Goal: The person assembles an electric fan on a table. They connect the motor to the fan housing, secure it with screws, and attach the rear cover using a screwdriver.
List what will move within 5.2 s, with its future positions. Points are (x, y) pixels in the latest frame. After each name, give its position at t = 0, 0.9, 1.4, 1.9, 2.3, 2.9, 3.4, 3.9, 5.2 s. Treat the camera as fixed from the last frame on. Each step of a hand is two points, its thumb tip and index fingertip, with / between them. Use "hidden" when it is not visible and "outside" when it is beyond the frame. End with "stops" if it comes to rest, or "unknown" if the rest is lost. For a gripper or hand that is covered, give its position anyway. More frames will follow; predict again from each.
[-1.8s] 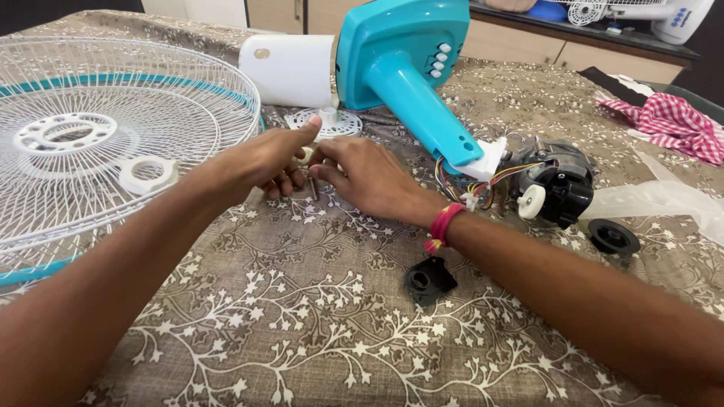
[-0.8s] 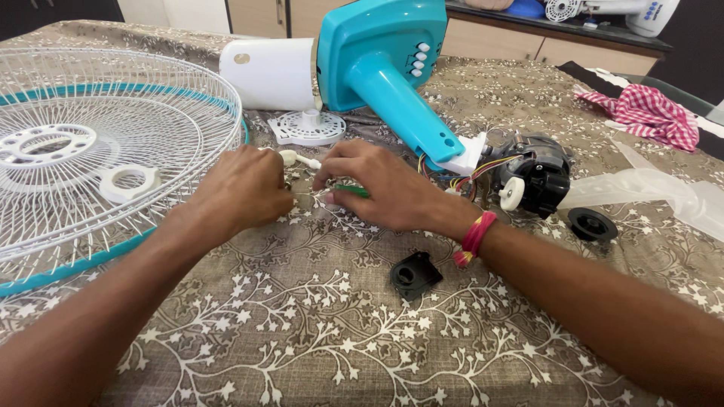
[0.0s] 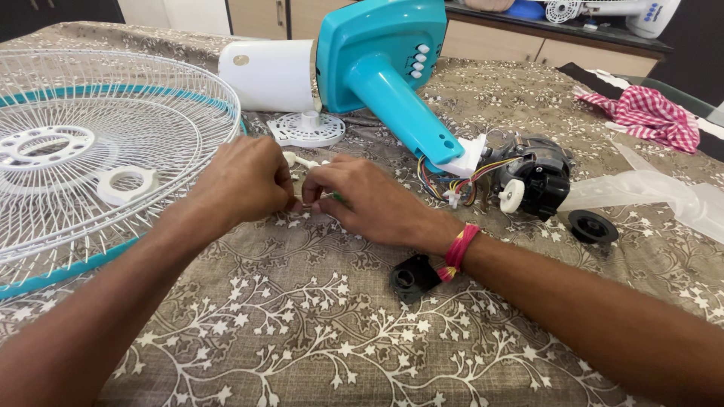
metal bolt: hidden (336, 143) (336, 147) (337, 152) (349, 154) (353, 146) stops
left hand: (282, 199)/(281, 200) (319, 147)/(321, 147) (331, 152)/(321, 141) (322, 157)/(326, 150) (338, 157)/(341, 147) (346, 151)/(331, 136) (346, 149)/(336, 130) (347, 149)/(339, 129) (349, 156)/(339, 141)
right hand: (315, 208)/(314, 200) (351, 147)/(347, 137) (346, 149)/(344, 144) (348, 149)/(345, 150) (352, 136)/(363, 171) (356, 130)/(365, 171) (360, 128)/(368, 170) stops

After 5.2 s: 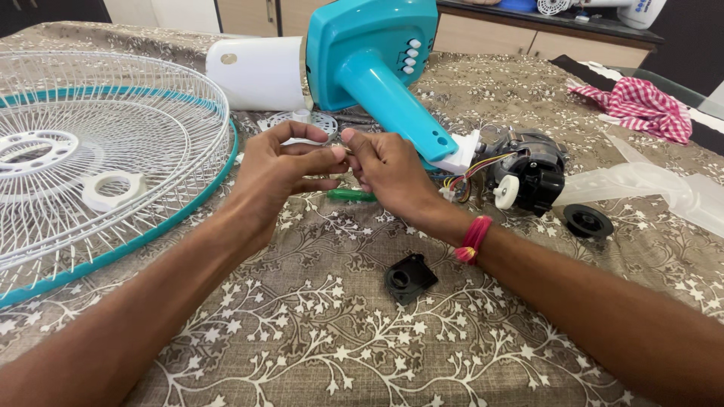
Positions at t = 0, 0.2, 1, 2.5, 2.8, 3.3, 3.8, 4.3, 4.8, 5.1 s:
fan motor with white bracket: (523, 171) (523, 171) (523, 171) (526, 175) (528, 177) (534, 179) (528, 173) (525, 166) (519, 171) (507, 180)
metal bolt: (342, 144) (337, 146) (340, 147) hidden (277, 186) stops
left hand: (336, 156)/(326, 140) (331, 161)/(327, 145) (333, 176)/(334, 148) (393, 143)/(384, 152) (432, 119)/(430, 139) (420, 121)/(426, 138) (413, 112)/(423, 132) (410, 105)/(420, 127) (412, 96)/(416, 121) (419, 101)/(414, 121)
right hand: (347, 132)/(360, 174) (344, 135)/(357, 176) (347, 133)/(362, 177) (463, 159)/(456, 125) (457, 183)/(451, 128) (466, 168)/(477, 126) (478, 136)/(504, 119) (510, 118)/(514, 130) (510, 108)/(515, 134) (502, 122)/(544, 163)

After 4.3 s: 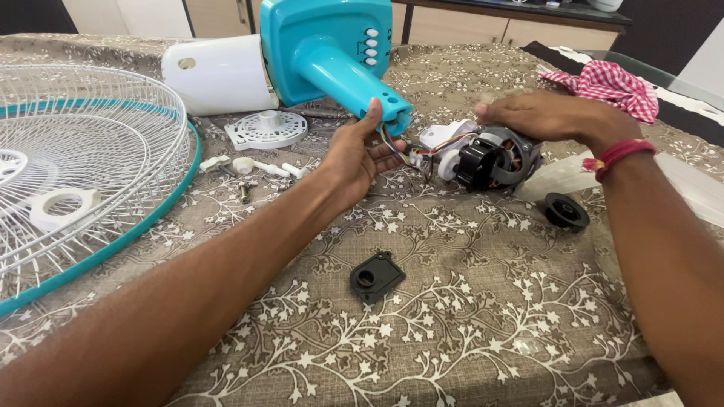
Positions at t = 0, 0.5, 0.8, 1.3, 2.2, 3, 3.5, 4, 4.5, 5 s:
teal fan base with black underside: (327, 55) (328, 57) (328, 59) (350, 53) (487, 30) (395, 20) (411, 49) (402, 117) (410, 146) (417, 150)
fan motor with white bracket: (493, 158) (488, 164) (478, 173) (479, 174) (479, 174) (479, 174) (477, 172) hidden hidden hidden
left hand: (374, 102)/(387, 124) (376, 93)/(383, 118) (382, 97)/(381, 118) (388, 119)/(364, 110) (383, 125)/(373, 96) outside/(298, 27) (282, 13)/(311, 27) (289, 116)/(309, 109) (304, 156)/(306, 118) (318, 181)/(304, 137)
right hand: (477, 110)/(484, 121) (476, 99)/(486, 125) (469, 114)/(517, 153) (476, 109)/(492, 133) (619, 30)/(520, 63) outside (468, 191)/(452, 128) (480, 205)/(467, 126) (489, 84)/(480, 56) (464, 96)/(459, 81)

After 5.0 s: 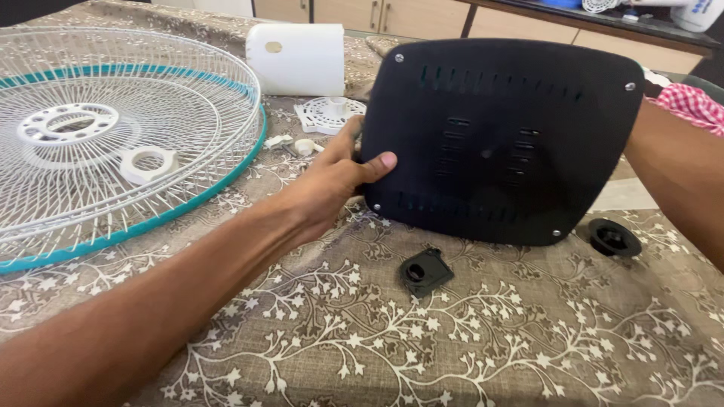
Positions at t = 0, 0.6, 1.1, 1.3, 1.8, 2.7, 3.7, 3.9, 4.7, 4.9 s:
teal fan base with black underside: (498, 141) (534, 121) (512, 106) (502, 99) (513, 101) (513, 101) (522, 107) (537, 106) stops
green screwdriver: (372, 163) (372, 163) (372, 163) (372, 163) (372, 163) hidden (470, 207) (483, 190) (509, 206) (511, 209)
left hand: (392, 160)/(378, 118) (431, 149)/(422, 117) (428, 129)/(419, 107) (421, 116)/(411, 99) (379, 120)/(377, 111) (385, 168)/(368, 171) (423, 129)/(426, 144) (446, 144)/(438, 145) (456, 168)/(451, 152) (453, 168)/(445, 155)
right hand: (532, 99)/(528, 83) (536, 108)/(543, 92) (581, 79)/(603, 75) (590, 61)/(599, 51) (642, 9)/(628, 6) (407, 200)/(398, 157) (460, 191)/(451, 177) (483, 184)/(472, 168) (500, 201)/(495, 196) (503, 201)/(495, 191)

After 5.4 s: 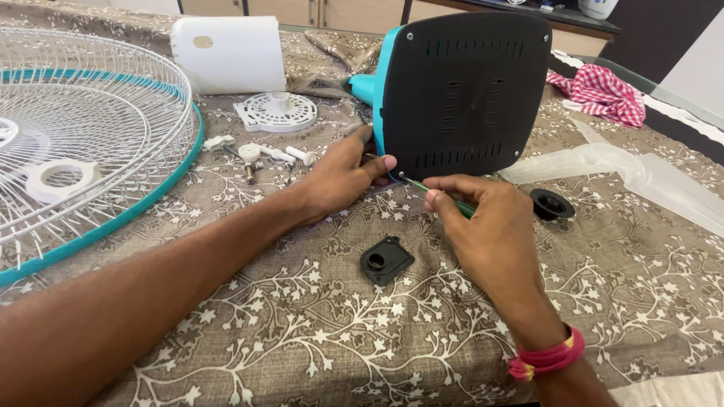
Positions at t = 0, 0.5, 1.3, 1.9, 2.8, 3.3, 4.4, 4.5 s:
teal fan base with black underside: (460, 96) (456, 96) (461, 98) (447, 82) (431, 71) stops
green screwdriver: (441, 197) (443, 194) (443, 192) (418, 159) (409, 138) (413, 140) stops
left hand: (395, 158)/(389, 144) (395, 157)/(390, 144) (398, 161)/(389, 145) (377, 131)/(372, 122) (373, 115)/(366, 110) (373, 115)/(367, 115) stops
right hand: (434, 193)/(432, 184) (431, 190)/(432, 179) (436, 190)/(436, 188) (414, 162)/(408, 149) (406, 142)/(408, 139) (415, 134)/(430, 125) (417, 149)/(421, 139) (413, 150)/(420, 142)

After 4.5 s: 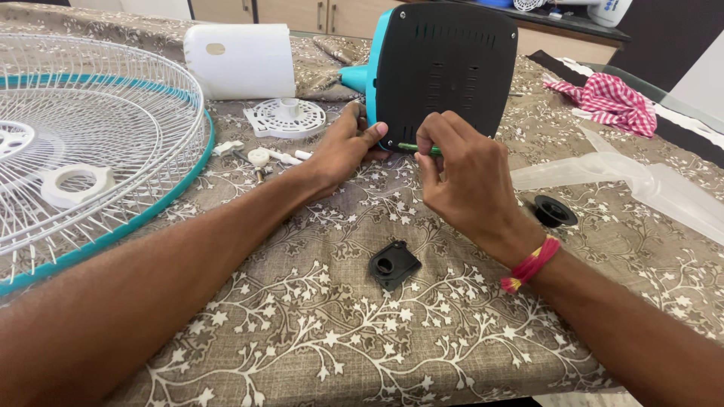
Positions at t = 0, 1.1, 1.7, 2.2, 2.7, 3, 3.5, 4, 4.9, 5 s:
right hand: (421, 155)/(429, 147) (428, 145)/(439, 140) (423, 140)/(436, 135) (417, 138)/(435, 130) (427, 148)/(430, 147) (430, 137)/(441, 137) (433, 149)/(433, 142) (427, 143)/(435, 134) (437, 147)/(432, 143) (431, 150)/(433, 140)

